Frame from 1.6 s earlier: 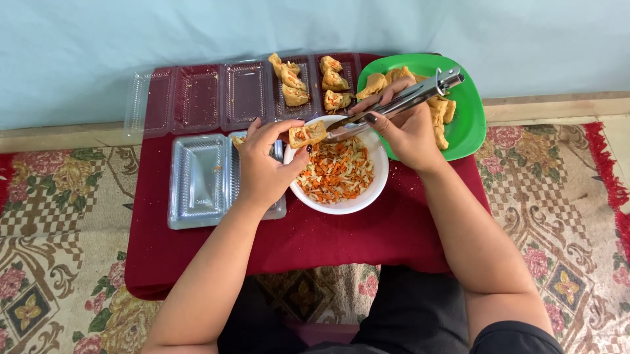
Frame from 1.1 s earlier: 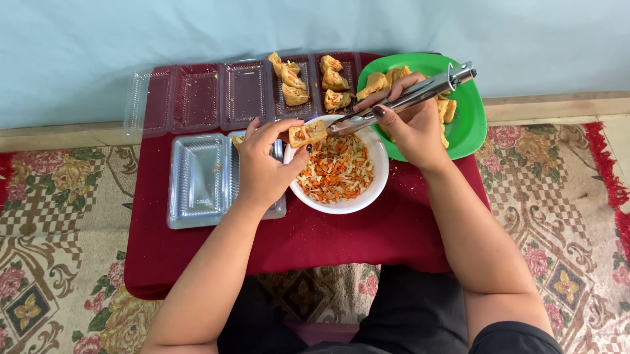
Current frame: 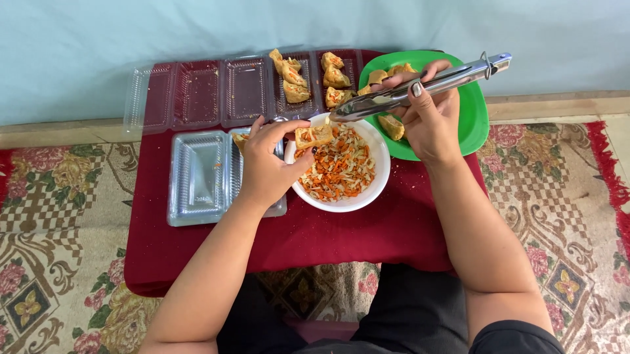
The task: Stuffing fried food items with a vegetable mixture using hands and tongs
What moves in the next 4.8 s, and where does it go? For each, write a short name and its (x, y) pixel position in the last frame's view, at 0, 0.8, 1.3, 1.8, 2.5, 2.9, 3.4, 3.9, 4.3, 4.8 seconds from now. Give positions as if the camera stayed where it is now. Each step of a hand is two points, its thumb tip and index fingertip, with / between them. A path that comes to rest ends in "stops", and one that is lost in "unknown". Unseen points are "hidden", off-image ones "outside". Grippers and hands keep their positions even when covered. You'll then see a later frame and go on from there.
metal tongs: (420, 88) (415, 88) (406, 100) (408, 99) (382, 114) (389, 110) (422, 90) (410, 97) (408, 98) (426, 86)
right hand: (417, 91)/(429, 81) (402, 91)/(417, 81) (382, 111)/(397, 100) (383, 106)/(399, 98) (354, 126)/(370, 116) (361, 121)/(378, 113) (415, 93)/(430, 82) (405, 97)/(417, 86) (399, 100)/(413, 89) (419, 89)/(433, 80)

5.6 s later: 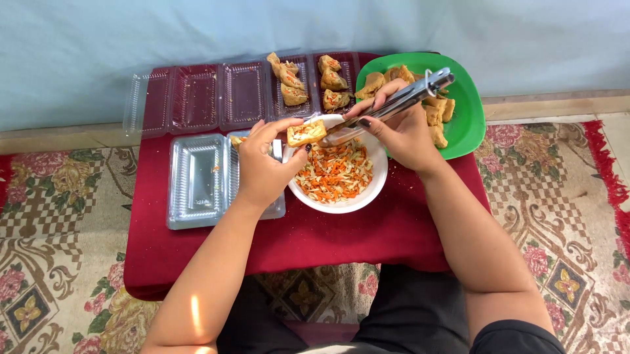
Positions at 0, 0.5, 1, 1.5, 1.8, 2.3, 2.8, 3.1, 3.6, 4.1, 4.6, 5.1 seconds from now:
metal tongs: (390, 107) (391, 106) (394, 105) (394, 107) (395, 105) (400, 101) (401, 101) (404, 99) (404, 100) (412, 90) (377, 114) (376, 110)
fried tofu pocket: (306, 133) (307, 134) (307, 133) (307, 133) (306, 133) (306, 134) (317, 146) (318, 146) (318, 146) (307, 134) stops
left hand: (303, 150)/(302, 123) (304, 151)/(304, 123) (304, 150)/(302, 122) (303, 150)/(302, 124) (304, 150)/(302, 123) (304, 150)/(302, 122) (316, 162)/(314, 132) (316, 162)/(315, 133) (316, 162)/(314, 135) (304, 154)/(302, 126) stops
right hand: (360, 117)/(378, 107) (365, 115)/(381, 107) (368, 113)/(384, 105) (367, 116)/(385, 107) (370, 111)/(388, 103) (377, 104)/(395, 96) (394, 100)/(407, 91) (402, 98)/(412, 88) (393, 102)/(407, 91) (401, 92)/(416, 81) (350, 132)/(362, 116) (349, 128)/(356, 112)

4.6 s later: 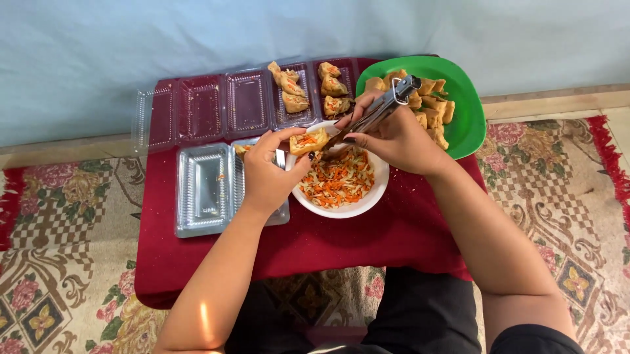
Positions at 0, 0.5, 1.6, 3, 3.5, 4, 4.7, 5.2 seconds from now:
metal tongs: (372, 116) (371, 112) (365, 122) (375, 117) (375, 116) (384, 105) (393, 103) (381, 113)
right hand: (347, 135)/(357, 119) (345, 131)/(351, 115) (338, 135)/(353, 122) (347, 133)/(360, 123) (350, 128)/(362, 117) (367, 109)/(379, 101) (373, 110)/(387, 99) (356, 124)/(371, 113)

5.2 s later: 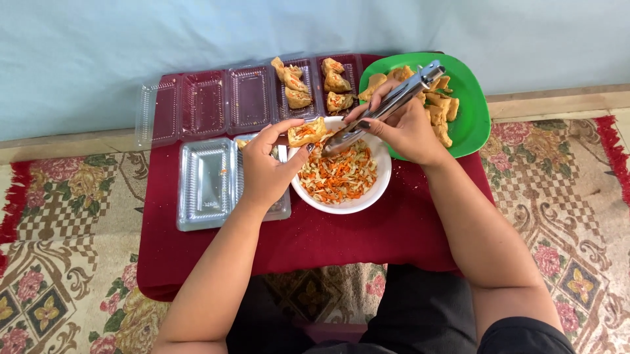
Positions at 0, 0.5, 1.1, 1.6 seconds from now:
metal tongs: (385, 109) (387, 106) (415, 84) (397, 97)
fried tofu pocket: (306, 133) (305, 131) (306, 133) (317, 147)
left hand: (308, 150)/(303, 122) (304, 150)/(301, 122) (303, 153)/(299, 121) (315, 164)/(313, 136)
right hand: (360, 120)/(375, 109) (363, 117)/(379, 107) (403, 88)/(416, 76) (389, 107)/(399, 89)

